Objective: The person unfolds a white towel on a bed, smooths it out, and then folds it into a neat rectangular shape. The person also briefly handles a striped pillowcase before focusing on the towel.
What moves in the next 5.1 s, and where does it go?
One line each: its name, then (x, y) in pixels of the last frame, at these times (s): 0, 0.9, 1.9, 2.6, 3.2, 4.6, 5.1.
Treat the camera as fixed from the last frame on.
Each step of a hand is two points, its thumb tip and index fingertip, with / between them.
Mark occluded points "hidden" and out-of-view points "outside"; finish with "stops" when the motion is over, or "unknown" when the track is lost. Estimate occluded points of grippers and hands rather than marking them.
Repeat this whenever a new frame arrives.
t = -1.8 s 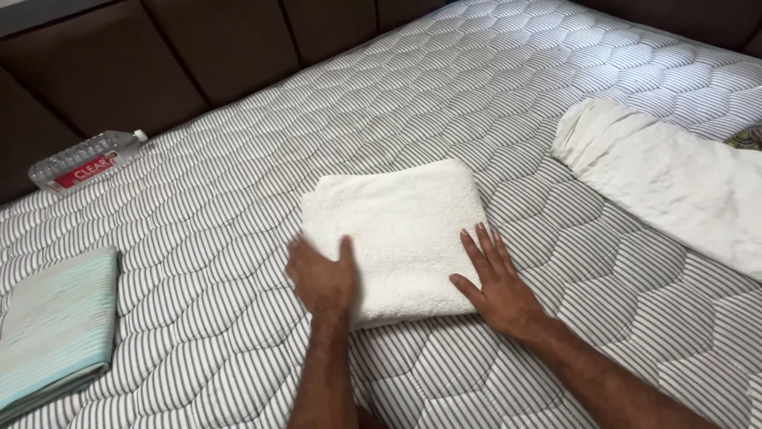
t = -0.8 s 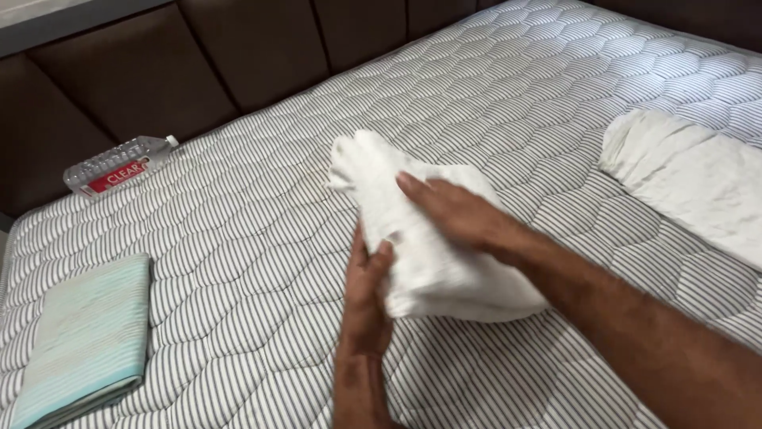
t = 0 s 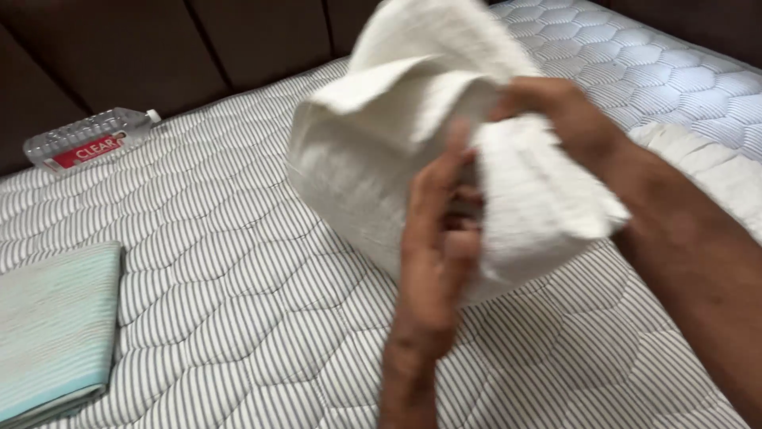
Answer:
folded white towel: (435, 155) (494, 267) stops
left hand: (442, 228)/(451, 136) (455, 235)/(420, 199) (485, 256)/(453, 217) (421, 246)/(389, 218) (514, 288)/(480, 244) (522, 284)/(491, 237) (493, 282)/(455, 241)
right hand: (502, 107)/(489, 120) (483, 277)/(494, 232) (504, 280)/(517, 234) (518, 275)/(525, 236) (555, 314)/(556, 266) (562, 305)/(550, 275) (541, 309)/(541, 264)

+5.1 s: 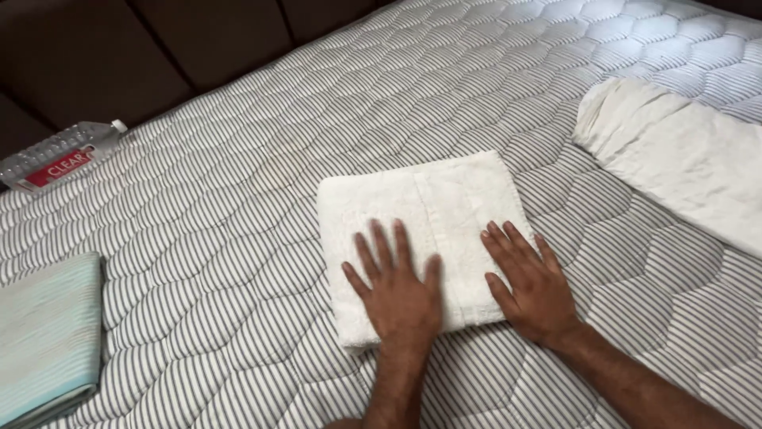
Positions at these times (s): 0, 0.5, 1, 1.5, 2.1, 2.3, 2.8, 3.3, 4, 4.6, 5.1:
folded white towel: (426, 248) (426, 248) (426, 248) (426, 248) (426, 248) (426, 248) (418, 242) (415, 244) (362, 213) (371, 224) (394, 183)
left hand: (438, 255)/(396, 219) (417, 243)/(368, 212) (401, 215)/(368, 187) (401, 215)/(366, 188) (396, 214)/(364, 189) (392, 217)/(363, 190) (351, 239)/(315, 245) (315, 234)/(328, 239) (352, 231)/(270, 233) (324, 236)/(280, 211) (366, 220)/(306, 203)
right hand: (487, 276)/(484, 233) (481, 269)/(480, 229) (441, 232)/(453, 190) (418, 208)/(421, 171) (459, 218)/(470, 177) (478, 242)/(490, 200) (500, 237)/(526, 205) (508, 230)/(506, 241) (462, 215)/(455, 222) (440, 206)/(454, 193) (460, 195)/(476, 188)

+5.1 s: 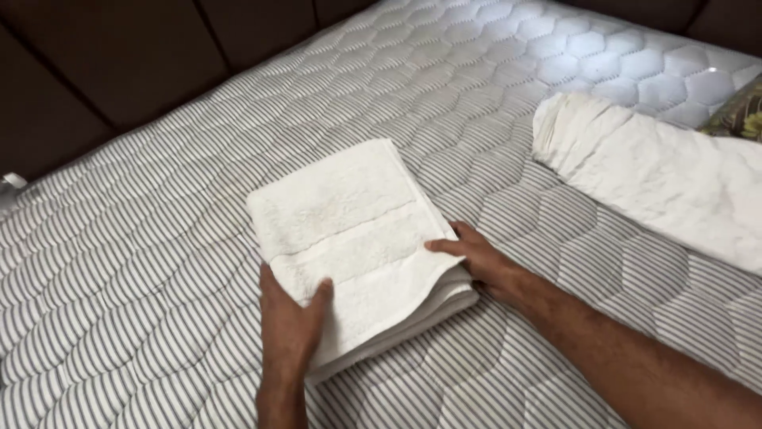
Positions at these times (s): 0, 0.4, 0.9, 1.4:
folded white towel: (355, 250) (372, 261) (61, 341) outside
left hand: (330, 279)/(262, 266) (302, 280)/(290, 277) outside outside
right hand: (425, 239)/(441, 225) (429, 243)/(428, 223) (178, 287)/(191, 236) outside/(95, 395)

